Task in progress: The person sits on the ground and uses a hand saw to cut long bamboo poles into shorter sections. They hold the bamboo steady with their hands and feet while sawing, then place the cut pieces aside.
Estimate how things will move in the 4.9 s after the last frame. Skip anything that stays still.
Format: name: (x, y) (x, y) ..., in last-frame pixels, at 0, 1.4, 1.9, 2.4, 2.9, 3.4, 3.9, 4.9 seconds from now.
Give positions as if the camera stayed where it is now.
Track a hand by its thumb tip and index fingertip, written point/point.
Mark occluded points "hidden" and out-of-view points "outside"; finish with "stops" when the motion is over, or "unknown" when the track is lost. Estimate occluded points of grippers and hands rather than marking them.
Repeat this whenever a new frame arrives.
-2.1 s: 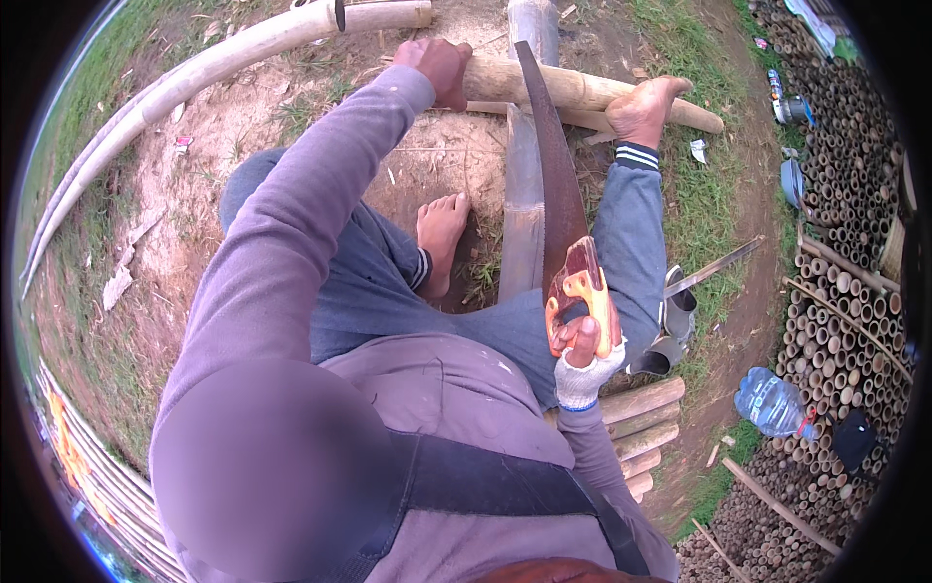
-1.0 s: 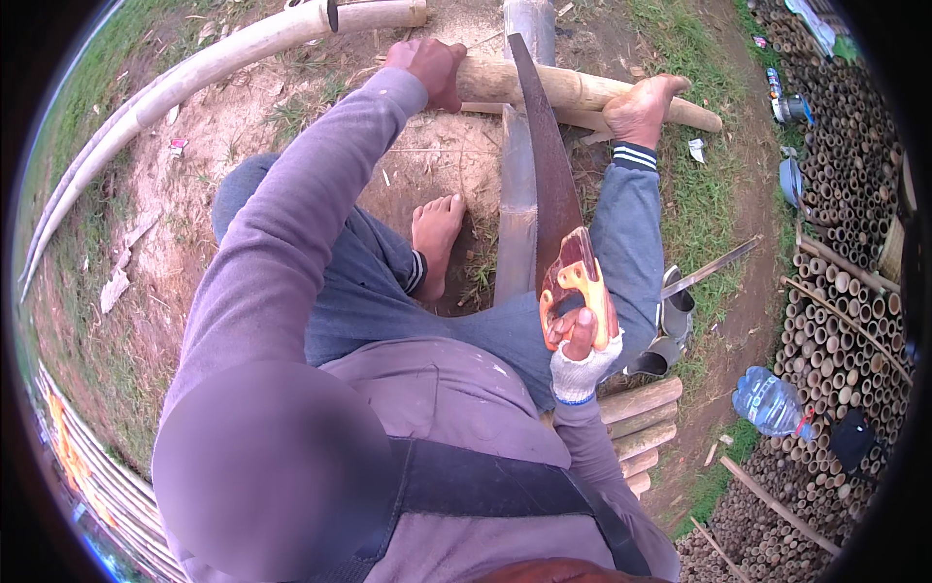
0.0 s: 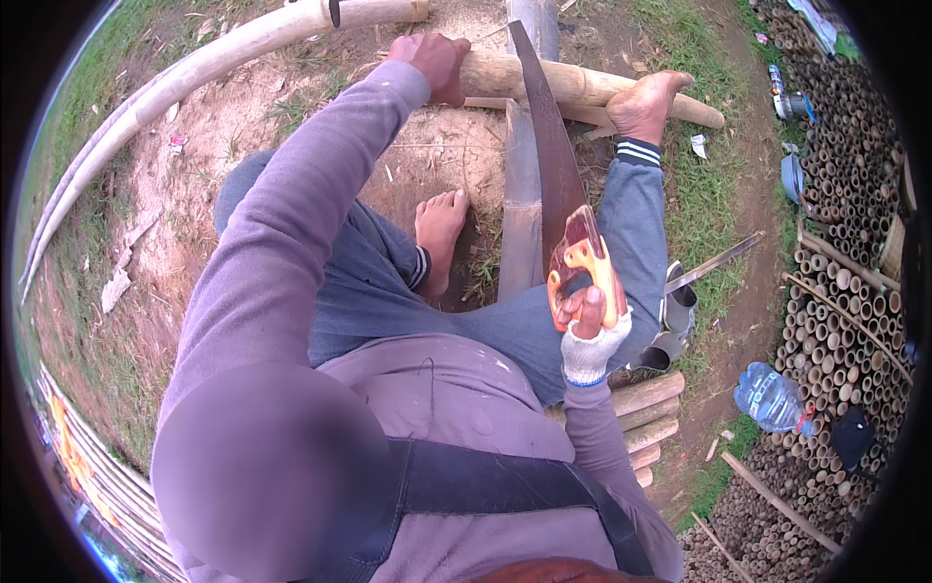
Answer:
hand saw with orange handle: (562, 192) (554, 60) (547, 69) (556, 82) (555, 56) (562, 75) (561, 95) (554, 178)
medium-length bamboo section: (582, 86) (616, 92) (603, 90) (608, 90) (614, 93) (600, 92) (593, 90) (569, 85)
right hand: (596, 273)/(591, 250) (580, 116)/(577, 114) (580, 134)/(584, 127) (596, 136)/(591, 144) (569, 96)/(578, 109) (569, 144)/(578, 148) (562, 165)/(567, 167) (564, 251)/(567, 245)

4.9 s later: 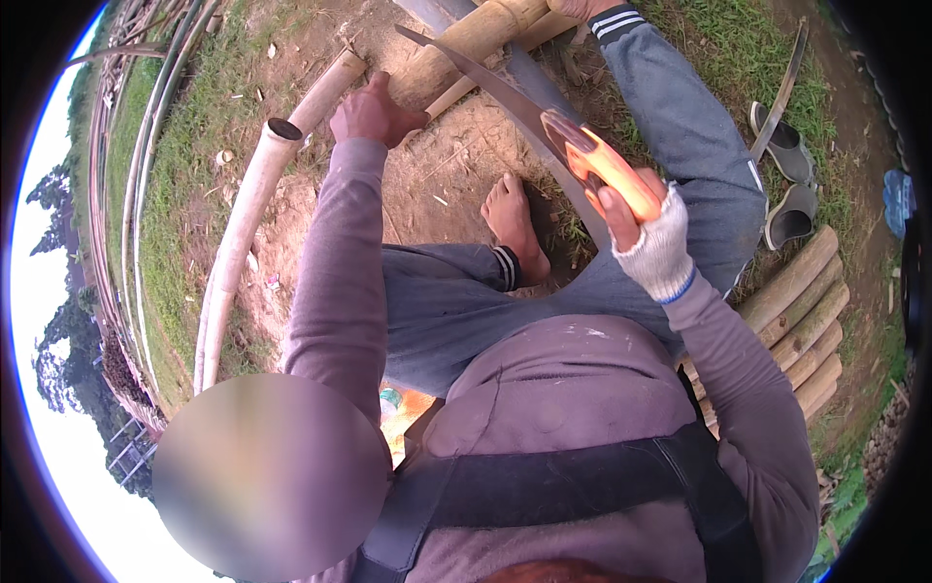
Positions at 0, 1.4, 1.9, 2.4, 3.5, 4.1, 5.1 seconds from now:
hand saw with orange handle: (536, 120) (477, 65) (462, 51) (447, 48) (460, 53) (468, 67) (466, 50)
left hand: (426, 118)/(382, 75) (427, 117)/(388, 76) (428, 114)/(388, 72) (427, 110)/(397, 76) (427, 106)/(405, 72) (421, 102)/(397, 71) (432, 105)/(407, 70)
right hand: (595, 183)/(601, 171) (536, 116)/(551, 111) (514, 89)/(539, 86) (494, 64)/(514, 67) (513, 67)/(526, 70) (533, 88)/(548, 91) (506, 62)/(519, 66)

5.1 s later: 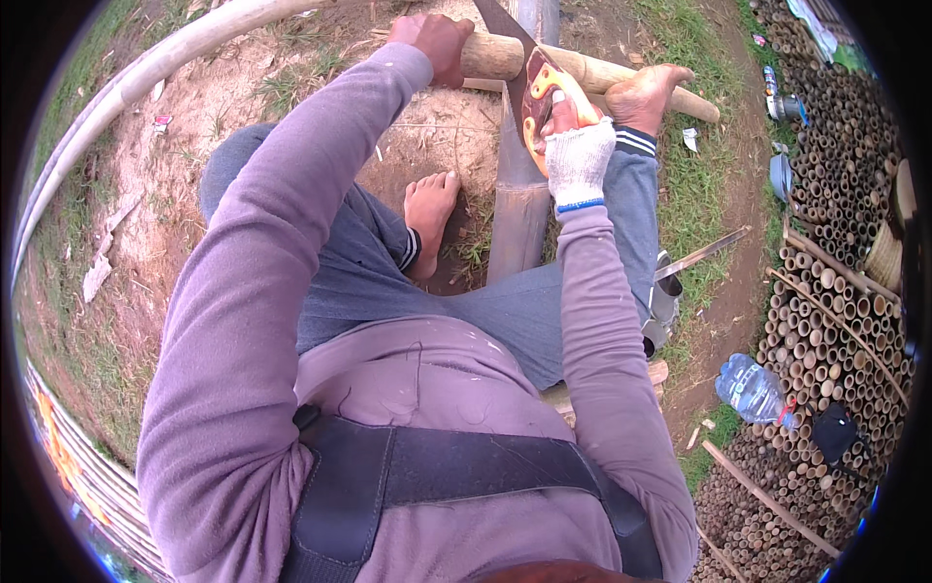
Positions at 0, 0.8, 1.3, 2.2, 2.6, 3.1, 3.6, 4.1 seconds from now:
hand saw with orange handle: (530, 70) (536, 166) (530, 129) (521, 70) (521, 127) (521, 122) (512, 106) (482, 99)
medium-length bamboo section: (591, 73) (565, 67) (576, 68) (583, 75) (572, 68) (580, 73) (593, 77) (593, 77)
short bamboo piece: hidden hidden hidden hidden hidden (454, 61) (452, 60) outside
left hand: (448, 78)/(456, 37) (440, 74)/(439, 43) (441, 67)/(446, 29) (451, 85)/(453, 42) (443, 82)/(442, 43) (441, 90)/(436, 41) (437, 90)/(429, 47) outside
right hand: (549, 103)/(551, 112) (573, 248)/(574, 256) (559, 184)/(559, 189) (540, 129)/(543, 138) (544, 189)/(549, 196) (534, 187)/(542, 190) (520, 168)/(533, 171) (447, 203)/(471, 184)

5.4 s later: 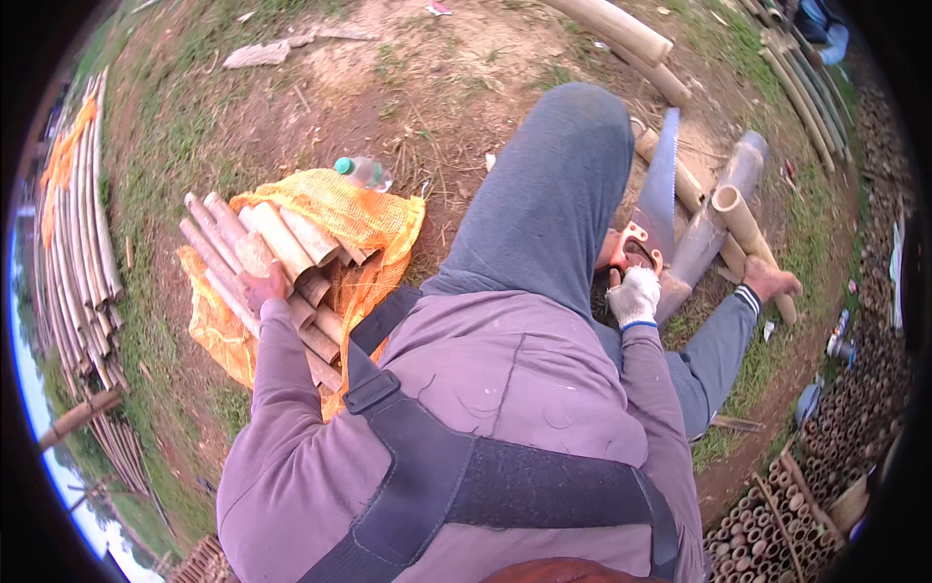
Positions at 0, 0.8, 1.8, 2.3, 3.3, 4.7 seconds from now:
medium-length bamboo section: (751, 245) (750, 261) (549, 553) (526, 535) hidden hidden
long pale bamboo pole: (604, 20) (604, 20) hidden hidden outside (466, 19)
left hand: (277, 258)/(242, 270) (628, 182)/(624, 94) (711, 191)/(737, 198) (698, 176)/(721, 171) (597, 1)/(590, 14) (426, 15)/(433, 51)
right hand: (616, 275)/(629, 276) (748, 242)/(721, 238) (494, 502)/(483, 527) (445, 483)/(438, 502) (662, 392)/(677, 397) (761, 259)/(746, 249)

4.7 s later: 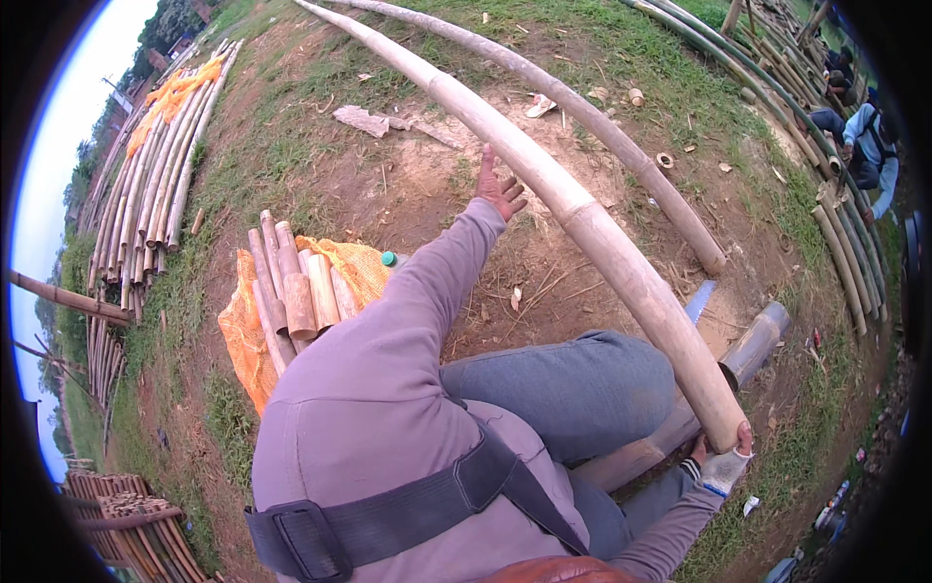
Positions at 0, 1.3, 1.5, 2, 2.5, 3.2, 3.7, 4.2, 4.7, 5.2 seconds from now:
hand saw with orange handle: (698, 302) (698, 302) (698, 302) (698, 302) (698, 302) (649, 379) (646, 407) outside outside outside
long pale bamboo pole: (524, 157) (707, 338) (695, 341) (708, 341) (678, 295) (678, 295) (678, 295) (707, 342) (689, 312) (683, 299)
left hand: (492, 146)/(499, 176) (646, 288)/(691, 272) (659, 316)/(694, 300) (682, 320)/(720, 295) (759, 371)/(791, 364) (725, 380)/(757, 366) (695, 302)/(718, 283) (679, 334)/(727, 314) (654, 298)/(693, 279) (629, 264)/(664, 241)
right hand: (749, 430)/(739, 419) (774, 507)/(762, 504) (677, 506)/(683, 515) (633, 521)/(641, 530) (624, 527)/(627, 535) (589, 443)/(607, 434) (582, 453)/(597, 450) outside (508, 557)/(510, 563) (566, 557)/(560, 564)

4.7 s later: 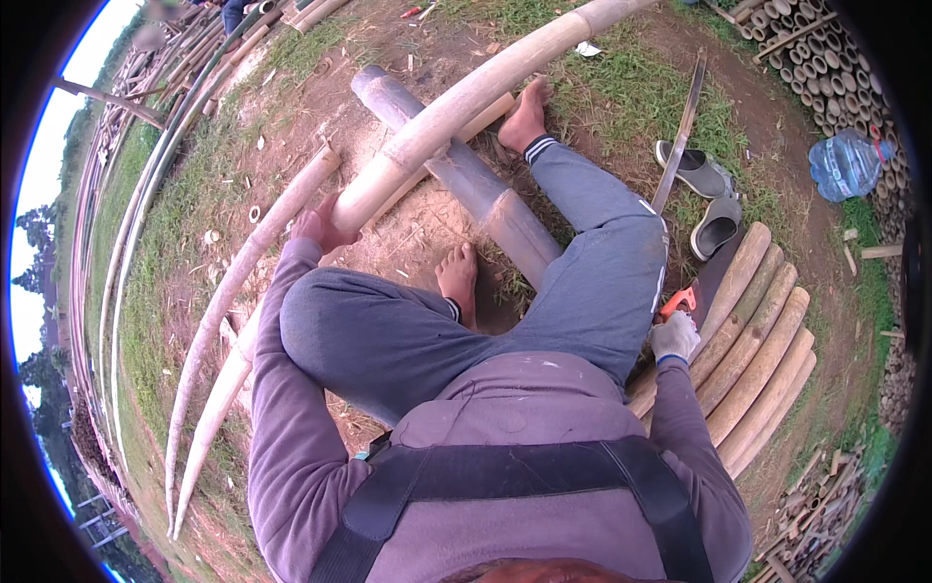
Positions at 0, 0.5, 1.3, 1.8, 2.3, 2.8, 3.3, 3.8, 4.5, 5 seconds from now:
hand saw with orange handle: (706, 281) (708, 274) (708, 274) (708, 274) (708, 274) (708, 274) (708, 276) (714, 264) (544, 144) (525, 134)
long pale bamboo pole: (364, 195) (353, 204) (360, 206) (462, 105) stops
flat bamboo measuring stick: (680, 134) (680, 134) (711, 108) (582, 71) (564, 28) (563, 29) (554, 35) (515, 46) (440, 107) (437, 109)
left hand: (356, 236)/(337, 193) (330, 265)/(308, 228) (336, 270)/(314, 242) (396, 193)/(383, 152) (493, 100)/(477, 74) (489, 90)/(475, 70) (478, 96)/(466, 78) (469, 90)/(454, 73) (454, 98)/(443, 84) (455, 98)/(442, 86)
right hand: (663, 325)/(672, 321) (660, 259)/(670, 262) (694, 164)/(692, 162) (536, 130)/(535, 114) (592, 146)/(603, 136) (650, 327)/(659, 328) (647, 340)/(648, 338) (694, 302)/(705, 299) (589, 260)/(603, 258) (555, 234)/(566, 230)

